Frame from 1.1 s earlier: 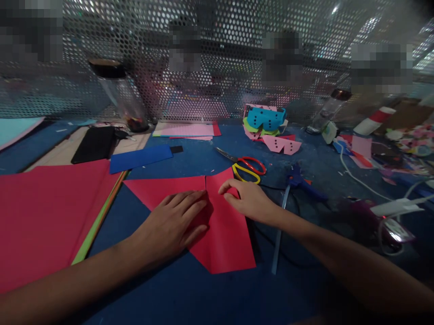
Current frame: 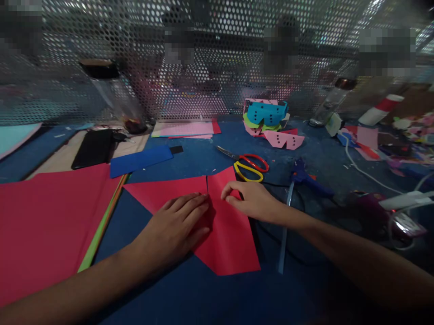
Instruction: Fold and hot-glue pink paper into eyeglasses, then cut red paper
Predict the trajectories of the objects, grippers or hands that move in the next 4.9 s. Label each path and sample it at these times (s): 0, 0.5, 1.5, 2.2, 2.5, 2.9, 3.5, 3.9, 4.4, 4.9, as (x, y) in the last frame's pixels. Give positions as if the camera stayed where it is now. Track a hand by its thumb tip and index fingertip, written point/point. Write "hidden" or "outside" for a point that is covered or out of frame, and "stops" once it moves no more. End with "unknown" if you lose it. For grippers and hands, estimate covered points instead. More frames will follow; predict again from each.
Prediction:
rectangular red paper strip: (231, 227) (230, 225) (230, 218) (231, 215) (230, 214) (231, 213) (231, 210) stops
left hand: (206, 227)/(210, 206) (206, 227)/(212, 207) (207, 226)/(214, 208) (206, 228)/(214, 215) (207, 228)/(214, 215) (206, 228)/(214, 213) (207, 229)/(214, 216) (208, 231)/(214, 215) (209, 235)/(214, 216) (208, 235)/(217, 220)

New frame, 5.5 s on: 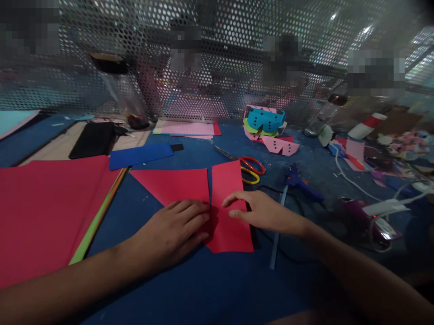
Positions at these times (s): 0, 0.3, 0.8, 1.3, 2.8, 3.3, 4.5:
left hand: (206, 232)/(213, 219) (206, 232)/(212, 220) (206, 235)/(214, 227) (206, 234)/(214, 227) (206, 243)/(215, 242) (207, 243)/(214, 243) (204, 249)/(215, 250)
right hand: (232, 212)/(223, 208) (235, 212)/(225, 211) (232, 212)/(225, 209) (235, 216)/(225, 214) (235, 222)/(226, 220) (239, 224)/(229, 225) (238, 231)/(231, 227)

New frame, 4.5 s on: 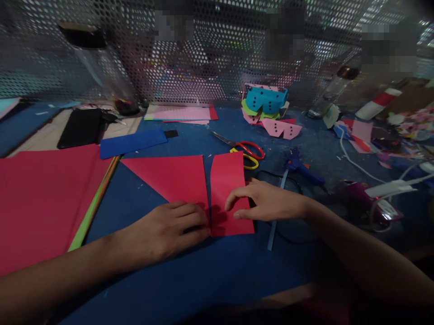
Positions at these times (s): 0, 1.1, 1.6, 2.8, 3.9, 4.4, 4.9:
red paper square with diagonal fold: (178, 181) (175, 180) (160, 174) (166, 176) (175, 179) (178, 176) (180, 173)
rectangular red paper strip: (229, 193) (230, 193) (222, 201) (161, 74) (176, 113) stops
left hand: (200, 235)/(211, 235) (197, 227)/(211, 222) (204, 211)/(199, 174) (193, 205)/(204, 191) (168, 173)/(179, 170) (170, 169)/(177, 167) (172, 169)/(178, 169)
right hand: (236, 216)/(228, 213) (233, 206)/(224, 207) (223, 207)/(218, 207) (180, 60)/(173, 58) (190, 205)/(191, 186) (194, 226)/(192, 204) (196, 216)/(193, 201)

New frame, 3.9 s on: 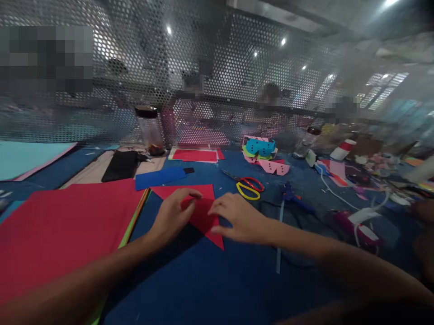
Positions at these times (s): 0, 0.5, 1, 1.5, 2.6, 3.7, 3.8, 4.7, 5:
red paper square with diagonal fold: (198, 206) (199, 204) (202, 201) (209, 195) (208, 195) (207, 191) (207, 192) (203, 186) (203, 186)
left hand: (194, 201)/(201, 199) (194, 198)/(197, 197) (196, 198)/(199, 198) (206, 209)/(208, 202) (208, 217)/(212, 205) (207, 211)/(211, 208) (204, 206)/(207, 205) (195, 191)/(193, 195) (196, 192)/(194, 195)
right hand: (210, 228)/(209, 212) (213, 247)/(210, 229) (215, 239)/(211, 225) (226, 210)/(223, 205) (216, 234)/(217, 213) (219, 214)/(220, 211) (223, 207)/(222, 203) (218, 218)/(216, 214) (218, 218)/(216, 214)

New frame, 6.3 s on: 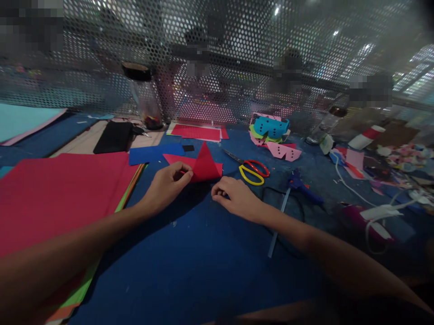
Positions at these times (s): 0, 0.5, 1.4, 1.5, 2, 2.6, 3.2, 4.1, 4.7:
red paper square with diagonal fold: (202, 166) (202, 166) (197, 154) (198, 154) (201, 157) (216, 145) (228, 167) (227, 149) (211, 147)
left hand: (193, 172)/(192, 176) (193, 173)/(192, 176) (186, 164)/(185, 166) (185, 164)/(185, 165) (182, 163)/(183, 163) (194, 169)/(186, 153) (216, 214)/(218, 177) (196, 165)/(191, 162) (190, 160)/(189, 164)
right hand: (215, 198)/(214, 198) (215, 196)/(215, 195) (225, 181)/(225, 175) (227, 179)/(228, 161) (234, 170)/(230, 168) (244, 164)/(253, 170) (211, 212)/(228, 201) (244, 170)/(245, 171) (246, 166)/(244, 170)

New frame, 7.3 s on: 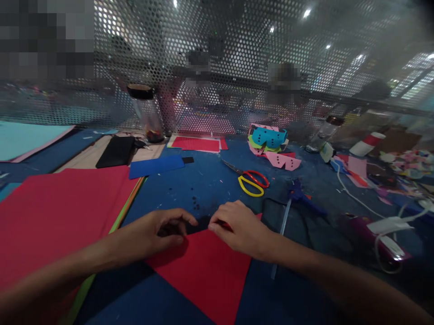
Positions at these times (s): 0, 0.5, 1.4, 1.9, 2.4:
red paper square with diagonal fold: (210, 267) (214, 278) (211, 281) (207, 267) (202, 253)
left hand: (186, 237)/(196, 226) (194, 237)/(200, 241) (190, 239)/(196, 243) (188, 230)/(192, 234) (184, 223)/(185, 228)
right hand: (211, 226)/(212, 230) (205, 235)/(209, 235) (215, 230)/(216, 232) (225, 219)/(226, 224) (236, 206)/(236, 209)

